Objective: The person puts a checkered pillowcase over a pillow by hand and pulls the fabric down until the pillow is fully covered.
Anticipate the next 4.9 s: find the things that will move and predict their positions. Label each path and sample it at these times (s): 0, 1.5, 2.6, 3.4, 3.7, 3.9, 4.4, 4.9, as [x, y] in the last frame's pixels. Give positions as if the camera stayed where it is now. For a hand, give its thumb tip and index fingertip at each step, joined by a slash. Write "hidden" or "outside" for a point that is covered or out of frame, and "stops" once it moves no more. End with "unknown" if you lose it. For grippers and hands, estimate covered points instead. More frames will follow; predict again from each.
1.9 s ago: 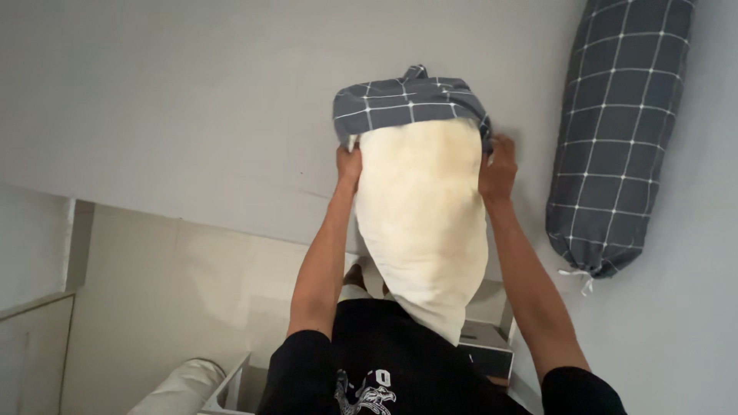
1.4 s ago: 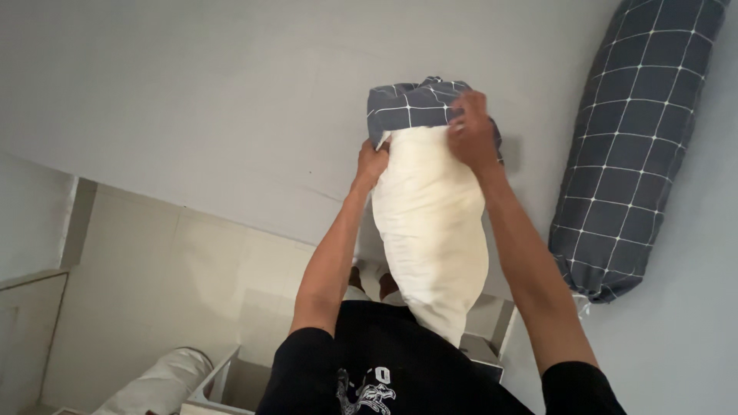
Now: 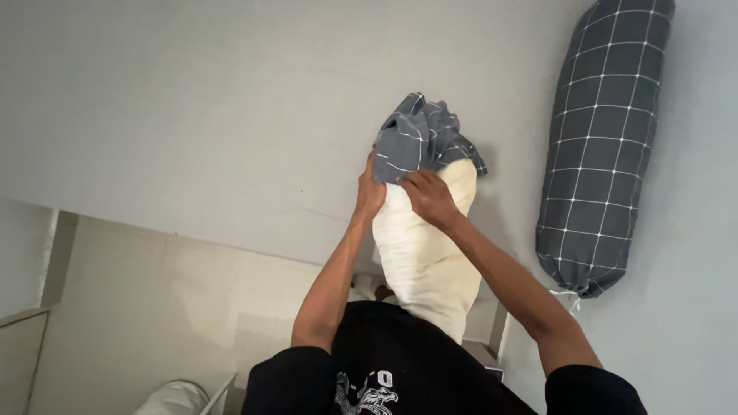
cream pillow: [424, 242] [433, 227] [421, 219] [407, 248] [416, 235] [419, 232] [401, 252] [416, 250]
gray checkered pillowcase: [417, 138] [418, 129] [445, 133] [443, 167] [442, 153] [440, 150] [429, 166] [457, 159]
left hand: [378, 167]/[374, 144] [413, 174]/[407, 164] [397, 174]/[391, 171] [391, 171]/[390, 176] [403, 183]/[399, 170] [406, 187]/[401, 177] [374, 179]/[365, 181] [424, 189]/[415, 172]
right hand: [409, 186]/[399, 176] [457, 141]/[456, 124] [479, 184]/[482, 173] [431, 232]/[429, 230] [449, 209]/[447, 203] [481, 193]/[483, 175] [441, 247]/[442, 250] [437, 198]/[451, 179]

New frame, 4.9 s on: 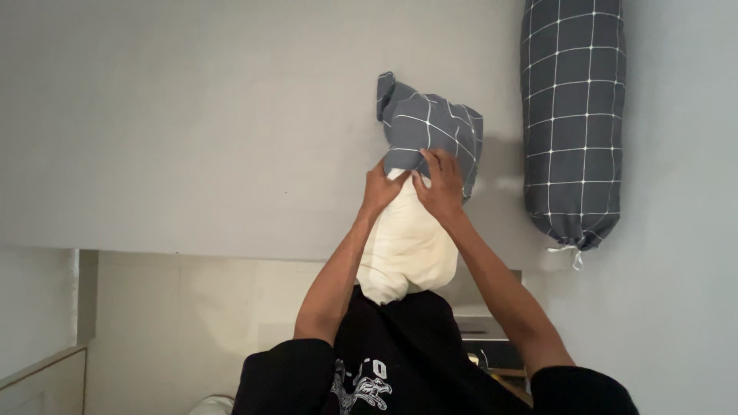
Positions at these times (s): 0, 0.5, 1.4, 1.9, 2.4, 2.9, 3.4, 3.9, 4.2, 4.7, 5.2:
cream pillow: [407, 228] [393, 249] [396, 258] [407, 231] [399, 235] [401, 236] [404, 258] [402, 251] [412, 240] [405, 237] [393, 252]
gray checkered pillowcase: [432, 133] [424, 145] [417, 152] [409, 147] [398, 149] [419, 147] [438, 158] [431, 159] [421, 154] [415, 147] [410, 162]
left hand: [407, 168]/[396, 153] [376, 172]/[383, 173] [382, 181]/[381, 182] [382, 182]/[375, 180] [359, 180]/[359, 179] [380, 172]/[371, 161] [404, 185]/[393, 167] [392, 179]/[396, 169] [386, 181]/[387, 172] [376, 170]/[374, 163] [362, 175]/[360, 170]
right hand: [419, 173]/[428, 152] [398, 204]/[388, 197] [398, 216]/[388, 205] [428, 187]/[442, 170] [436, 213]/[432, 207] [430, 212]/[438, 197] [416, 212]/[407, 195] [424, 225]/[422, 209] [462, 204]/[461, 198] [437, 212]/[444, 199] [417, 242]/[409, 235]

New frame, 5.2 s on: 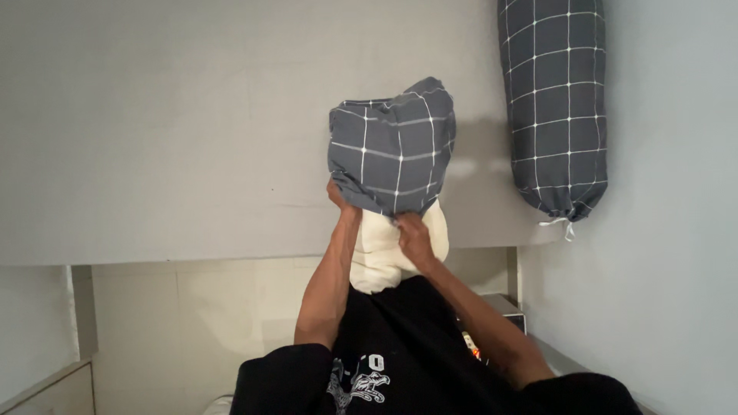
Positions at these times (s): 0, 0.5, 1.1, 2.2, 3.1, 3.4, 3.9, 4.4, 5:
cream pillow: [383, 242] [387, 236] [410, 230] [448, 207] [445, 209] [446, 210] [420, 243] [425, 253] [423, 223]
gray checkered pillowcase: [392, 150] [389, 143] [409, 125] [375, 132] [360, 148] [359, 161] [358, 163] [366, 165] [366, 143]
left hand: [345, 168]/[344, 163] [346, 162]/[348, 157] [349, 138]/[359, 130] [378, 189]/[361, 187] [360, 198]/[352, 199] [316, 173]/[302, 181] [316, 199]/[317, 201] [336, 206]/[329, 216] [376, 197]/[361, 206]
right hand: [406, 230]/[398, 224] [415, 209]/[417, 202] [484, 143]/[474, 139] [386, 213]/[380, 196] [393, 190]/[387, 195] [407, 219]/[398, 220] [417, 170]/[410, 171] [442, 204]/[438, 204] [454, 155]/[448, 155]

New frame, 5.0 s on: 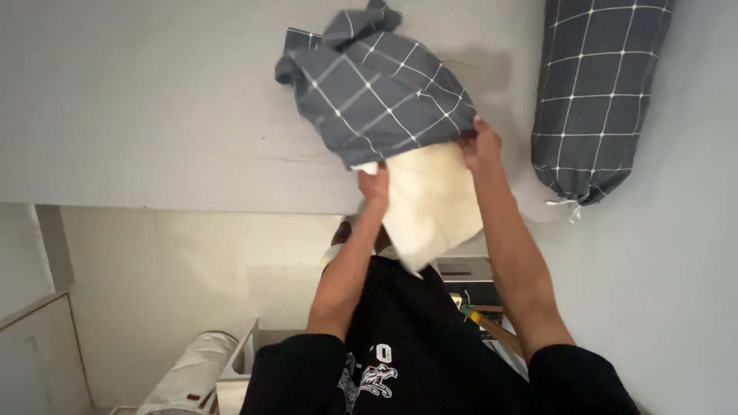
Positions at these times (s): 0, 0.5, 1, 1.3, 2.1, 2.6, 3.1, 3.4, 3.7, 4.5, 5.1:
cream pillow: [429, 190] [398, 203] [386, 214] [434, 199] [400, 215] [398, 212] [407, 187] [414, 204] [402, 217] [400, 220] [407, 227]
gray checkered pillowcase: [378, 92] [388, 92] [389, 90] [381, 110] [382, 110] [388, 106] [389, 89] [402, 93] [409, 120] [414, 116] [420, 114]
left hand: [382, 156]/[364, 162] [369, 163]/[351, 158] [370, 166]/[366, 163] [369, 174]/[367, 172] [342, 177]/[348, 179] [337, 169]/[345, 173] [336, 155]/[347, 151] [336, 161]/[344, 150] [326, 165]/[336, 158] [345, 171]/[336, 152] [357, 202]/[360, 183]
right hand: [475, 120]/[468, 118] [442, 165]/[450, 159] [374, 164]/[365, 155] [387, 211]/[380, 205] [452, 186]/[450, 181] [458, 168]/[465, 154] [487, 120]/[487, 107] [489, 153]/[489, 143] [473, 208]/[476, 203] [422, 180]/[418, 172] [444, 205]/[437, 191]

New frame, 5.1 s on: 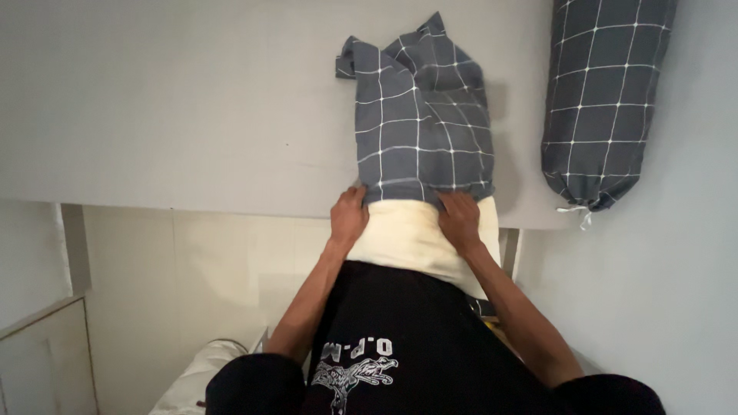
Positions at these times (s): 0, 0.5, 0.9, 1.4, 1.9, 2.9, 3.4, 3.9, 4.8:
cream pillow: [409, 231] [413, 237] [417, 216] [410, 227] [412, 220] [435, 229] [447, 225] [416, 240] [418, 215]
gray checkered pillowcase: [421, 121] [419, 123] [425, 111] [431, 94] [430, 115] [412, 128] [413, 127] [446, 142] [463, 111]
left hand: [362, 206]/[364, 187] [363, 161]/[350, 163] [380, 134]/[364, 127] [364, 115]/[353, 106] [381, 126]/[379, 111] [380, 178]/[374, 183] [393, 180]/[387, 185] [394, 170]/[386, 179] [424, 146]/[418, 152]
right hand: [446, 208]/[438, 195] [479, 161]/[488, 161] [488, 128]/[482, 131] [487, 173]/[483, 165] [474, 121]/[489, 112] [451, 142]/[455, 144] [461, 118]/[468, 129] [481, 168]/[481, 176] [492, 152]/[490, 154]

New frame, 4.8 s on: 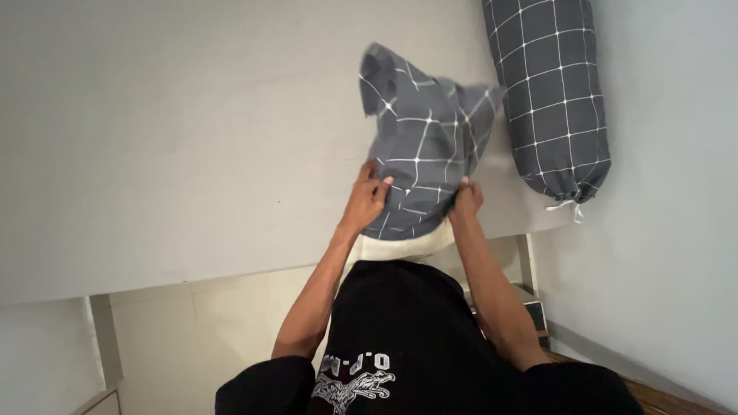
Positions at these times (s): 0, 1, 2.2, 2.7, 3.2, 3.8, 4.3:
cream pillow: [404, 247] hidden [453, 110] [424, 129] [416, 128] [409, 119] [408, 101]
gray checkered pillowcase: [424, 144] [409, 143] [362, 185] [351, 192] [352, 192] [352, 192] [356, 182]
left hand: [390, 181]/[388, 187] [319, 112]/[339, 110] [329, 182]/[329, 169] [326, 188]/[323, 179] [332, 184]/[328, 179] [333, 189]/[330, 187] [334, 190]/[332, 191]
right hand: [463, 176]/[462, 178] [478, 141]/[474, 144] [429, 136]/[432, 140] [402, 164]/[408, 163] [379, 164]/[385, 153] [363, 150]/[367, 148] [378, 113]/[381, 114]

